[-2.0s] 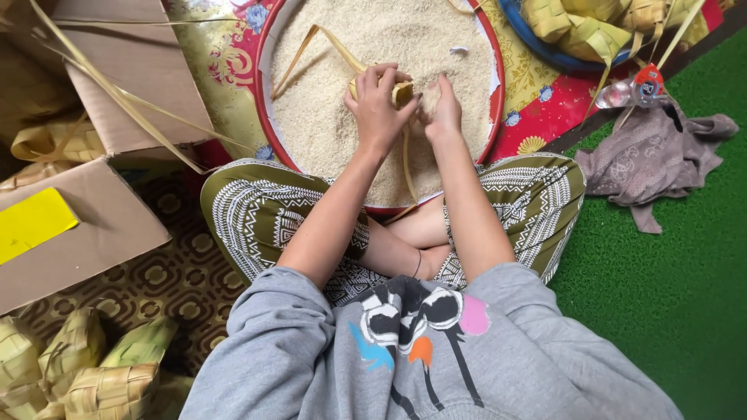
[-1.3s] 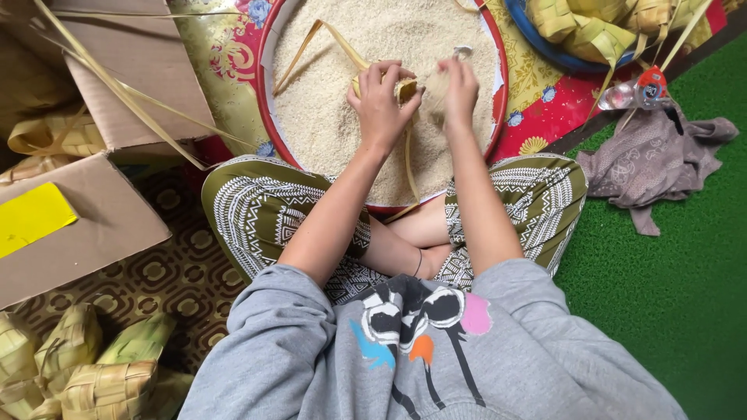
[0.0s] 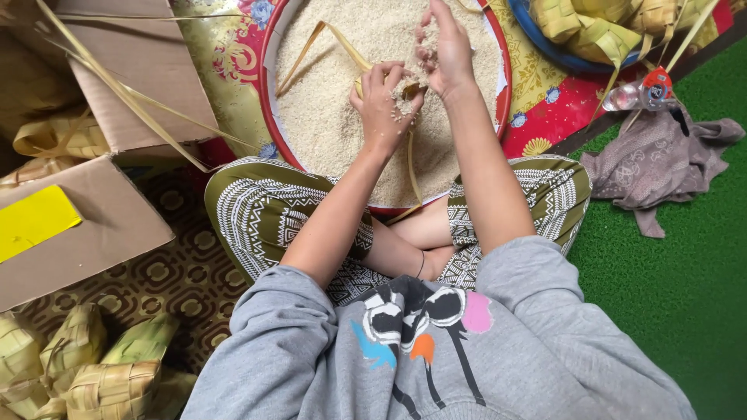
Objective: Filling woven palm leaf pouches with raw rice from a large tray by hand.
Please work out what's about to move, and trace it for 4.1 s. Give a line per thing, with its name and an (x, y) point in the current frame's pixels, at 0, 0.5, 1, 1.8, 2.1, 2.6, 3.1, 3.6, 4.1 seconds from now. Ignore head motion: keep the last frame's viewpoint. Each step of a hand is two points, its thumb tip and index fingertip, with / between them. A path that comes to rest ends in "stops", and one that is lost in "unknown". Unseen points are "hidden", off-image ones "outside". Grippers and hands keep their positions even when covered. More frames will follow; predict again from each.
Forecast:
right hand: (426, 4)/(425, 28) (423, 88)/(421, 100) outside/(434, 28) (432, 84)/(439, 71) (426, 98)/(427, 104) (434, 11)/(420, 41) (440, 61)/(431, 79) (439, 89)/(425, 99) (454, 2)/(444, 43)

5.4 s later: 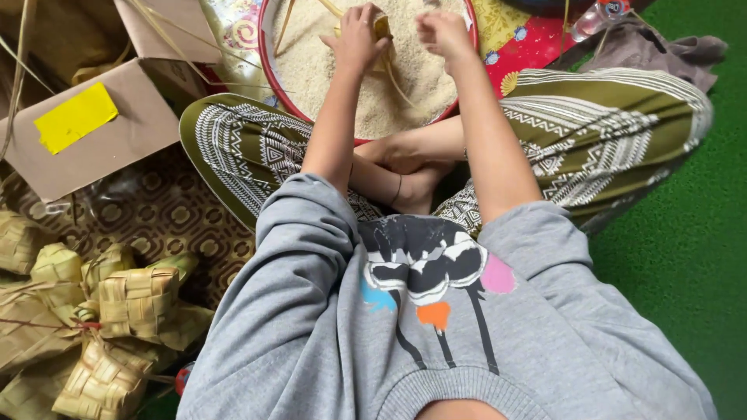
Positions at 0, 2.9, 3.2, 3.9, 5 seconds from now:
woven palm leaf pouch: (366, 30) hidden (377, 60) (353, 57) (337, 49)
right hand: (423, 18)/(414, 21) (345, 149)/(342, 144) (362, 126)/(359, 127) (376, 113)/(381, 119) (382, 15)/(376, 44)

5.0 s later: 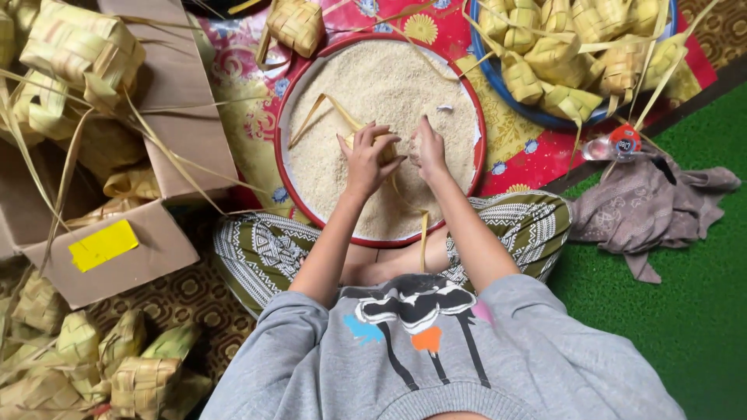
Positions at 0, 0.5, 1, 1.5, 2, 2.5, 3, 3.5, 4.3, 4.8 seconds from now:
left hand: (403, 159)/(400, 140) (397, 157)/(392, 141) (399, 157)/(392, 145) (396, 157)/(387, 143) (399, 156)/(389, 142) (400, 153)/(391, 138) (400, 138)/(391, 127) stops
right hand: (422, 115)/(412, 137) (412, 107)/(416, 114) (405, 131)/(409, 138) (401, 98)/(397, 120) (400, 153)/(405, 144) (405, 90)/(397, 108) (401, 156)/(413, 137) (410, 147)/(414, 148) (409, 149)/(419, 133) (426, 121)/(415, 138)

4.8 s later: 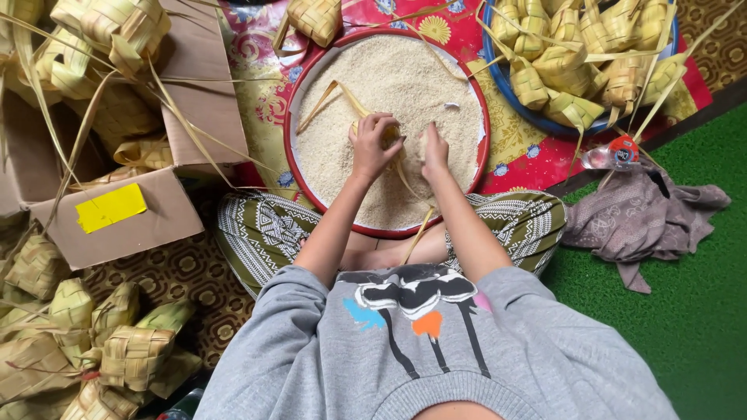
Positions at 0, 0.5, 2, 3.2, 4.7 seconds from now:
right hand: (432, 121)/(421, 137) (421, 97)/(418, 106) (409, 147)/(421, 122) (387, 103)/(395, 113) (419, 113)/(433, 112)

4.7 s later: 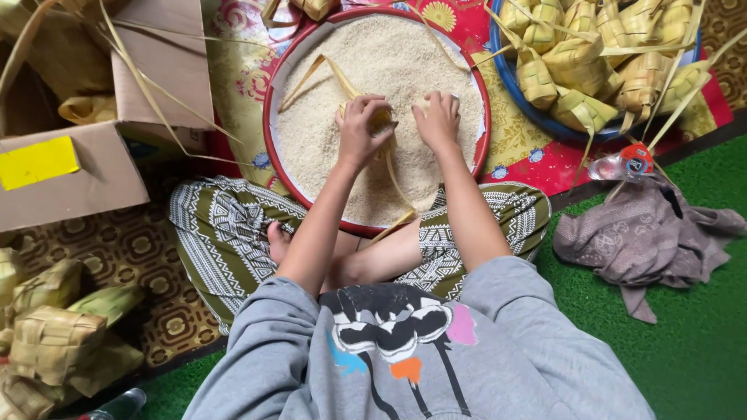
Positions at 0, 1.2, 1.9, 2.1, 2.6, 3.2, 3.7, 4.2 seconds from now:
left hand: (397, 127)/(390, 109) (398, 131)/(393, 115) (396, 134)/(392, 119) (399, 139)/(394, 124) (397, 132)/(389, 119) stops
right hand: (411, 104)/(427, 105) (412, 103)/(430, 98) (403, 74)/(398, 99) (391, 75)/(391, 93) (397, 122)/(395, 86) (413, 72)/(412, 98) (416, 71)/(412, 102) (396, 112)/(405, 120)

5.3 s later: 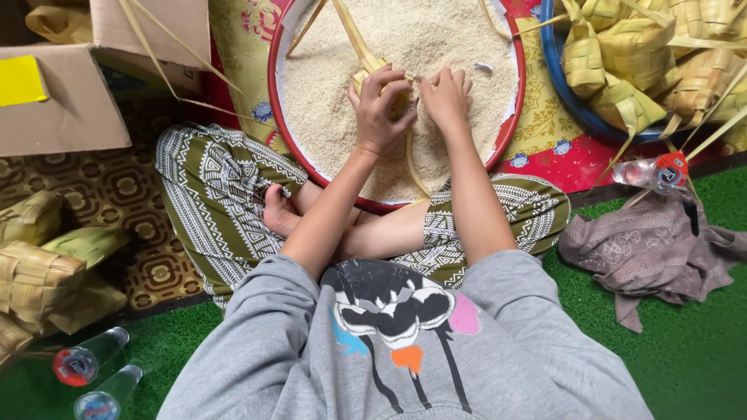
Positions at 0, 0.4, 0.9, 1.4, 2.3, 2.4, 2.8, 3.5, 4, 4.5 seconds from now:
right hand: (423, 71)/(433, 84) (419, 71)/(414, 90) (440, 34)/(422, 62) (422, 88)/(440, 86) (455, 24)/(440, 56) (452, 26)/(444, 52) (445, 57)/(438, 69) (443, 17)/(441, 48) (475, 43)/(464, 49) (459, 27)/(456, 53)

